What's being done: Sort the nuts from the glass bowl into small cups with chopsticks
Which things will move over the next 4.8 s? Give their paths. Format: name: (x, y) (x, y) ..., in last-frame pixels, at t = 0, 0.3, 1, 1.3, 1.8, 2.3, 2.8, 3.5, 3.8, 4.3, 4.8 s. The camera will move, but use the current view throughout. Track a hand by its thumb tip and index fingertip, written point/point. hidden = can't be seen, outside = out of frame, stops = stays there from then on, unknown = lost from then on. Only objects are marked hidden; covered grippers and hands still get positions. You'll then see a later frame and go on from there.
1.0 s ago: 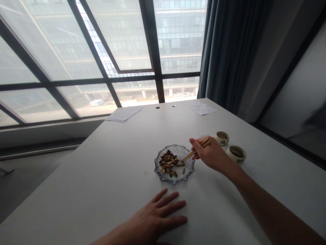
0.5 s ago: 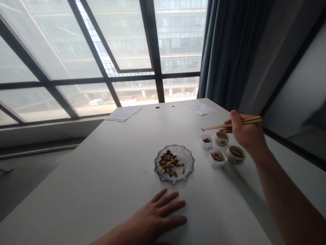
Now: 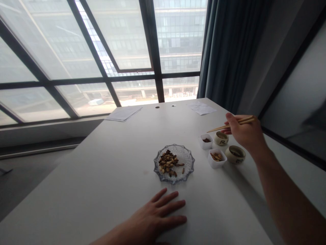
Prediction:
pair of wooden chopsticks: (231, 125) (226, 127) (198, 152) (198, 151) (230, 128) (231, 126) (207, 142) (194, 154) (195, 154) (232, 127) (230, 126)
small dark seed: (181, 165) (181, 165) (181, 165) (181, 164) (198, 134) hidden hidden hidden hidden hidden hidden
small dark seed: hidden hidden hidden hidden (178, 166) (178, 166) (178, 166) (178, 166) (178, 165) (201, 135) hidden
right hand: (223, 113)/(224, 124) (218, 114)/(219, 126) (187, 145)/(195, 156) (187, 142)/(193, 153) (220, 115)/(221, 126) (220, 116)/(222, 125) (196, 134)/(200, 143) (183, 144)/(190, 156) (185, 142)/(190, 155) (223, 113)/(225, 126) (220, 116)/(222, 125)

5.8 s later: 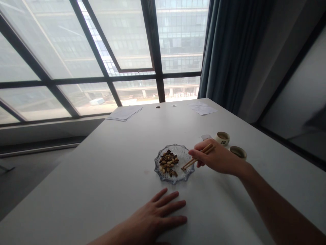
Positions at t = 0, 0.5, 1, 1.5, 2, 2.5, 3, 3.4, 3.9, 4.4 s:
pair of wooden chopsticks: (198, 158) (210, 141) (227, 128) (213, 138) (191, 162) (192, 161) (192, 161) (192, 161) (232, 129) (227, 129)
slender brown seed: (184, 170) (185, 149) hidden hidden hidden hidden hidden hidden hidden hidden
small dark seed: hidden hidden hidden (176, 175) (176, 175) (176, 173) (176, 174) (176, 173) (201, 136) hidden
right hand: (186, 151)/(197, 165) (201, 129)/(203, 144) (219, 118)/(221, 131) (203, 128)/(204, 140) (179, 154)/(189, 168) (183, 148)/(191, 166) (181, 152)/(192, 168) (182, 148)/(190, 165) (223, 115)/(223, 130) (219, 117)/(217, 129)

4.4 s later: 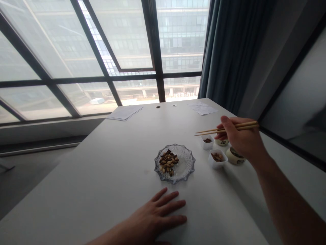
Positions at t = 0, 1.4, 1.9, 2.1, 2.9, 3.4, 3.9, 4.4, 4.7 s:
pair of wooden chopsticks: (227, 129) (205, 148) (233, 127) (233, 127) (190, 157) (188, 159) (230, 135) (240, 139) (232, 134)
small dark seed: (173, 173) (184, 160) (209, 133) hidden hidden hidden hidden hidden hidden
brown almond: hidden hidden hidden hidden hidden (170, 166) (197, 146) (216, 156) hidden
right hand: (219, 117)/(218, 128) (196, 133)/(200, 149) (225, 114)/(226, 126) (224, 115)/(225, 126) (181, 151)/(187, 162) (178, 153)/(185, 163) (216, 124)/(218, 135) (225, 127)/(231, 138) (217, 124)/(219, 134)

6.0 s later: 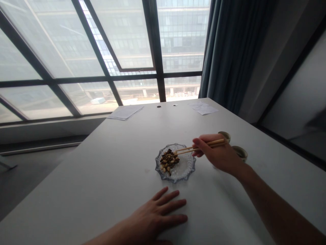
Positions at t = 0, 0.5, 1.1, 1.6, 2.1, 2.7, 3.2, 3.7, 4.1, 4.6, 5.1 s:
pair of wooden chopsticks: (201, 147) (253, 121) (252, 121) (204, 143) (194, 151) (197, 149) (198, 149) (213, 137) (257, 120) (250, 119) (195, 149)
pale round nut: (176, 153) (226, 127) hidden hidden hidden hidden hidden hidden hidden hidden hidden
pale round nut: hidden hidden hidden hidden hidden (180, 157) (181, 157) (185, 145) (228, 125) hidden hidden
right hand: (191, 141)/(193, 150) (245, 110)/(245, 121) (242, 111)/(243, 119) (196, 138)/(198, 145) (188, 147)/(191, 155) (189, 146)/(193, 153) (189, 145)/(192, 152) (204, 129)/(204, 137) (249, 109)/(248, 118) (244, 106)/(242, 117) (188, 141)/(190, 151)

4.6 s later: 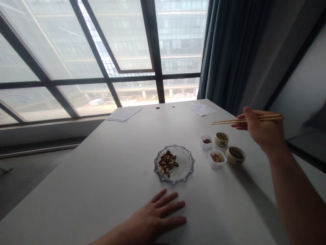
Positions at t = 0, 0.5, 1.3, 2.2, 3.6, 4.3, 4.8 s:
pair of wooden chopsticks: (248, 120) (194, 151) (204, 142) (239, 123) (216, 138) (240, 137) (215, 144)
pale round nut: hidden (173, 160) (180, 149) hidden hidden hidden hidden
small tan nut: hidden hidden hidden hidden (184, 146) (213, 152) hidden
right hand: (241, 108)/(239, 118) (186, 143)/(189, 152) (196, 133)/(197, 142) (232, 110)/(232, 121) (207, 126)/(207, 137) (224, 129)/(229, 138) (202, 136)/(204, 146)

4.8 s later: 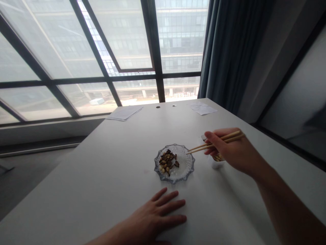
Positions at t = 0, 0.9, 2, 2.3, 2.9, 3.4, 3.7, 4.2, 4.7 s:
pair of wooden chopsticks: (215, 143) (193, 155) (232, 126) (233, 126) (194, 155) (194, 154) (221, 132) (230, 127) (228, 127)
small dark seed: (177, 164) (177, 164) (208, 135) hidden hidden hidden hidden hidden hidden
small dark seed: hidden hidden (175, 165) (175, 165) (175, 165) (175, 164) (191, 136) (207, 131) hidden
right hand: (202, 135)/(205, 145) (185, 144)/(192, 159) (226, 114)/(226, 126) (225, 114)/(225, 125) (185, 146)/(191, 158) (185, 144)/(190, 156) (213, 119)/(213, 132) (222, 116)/(223, 127) (221, 115)/(221, 126)

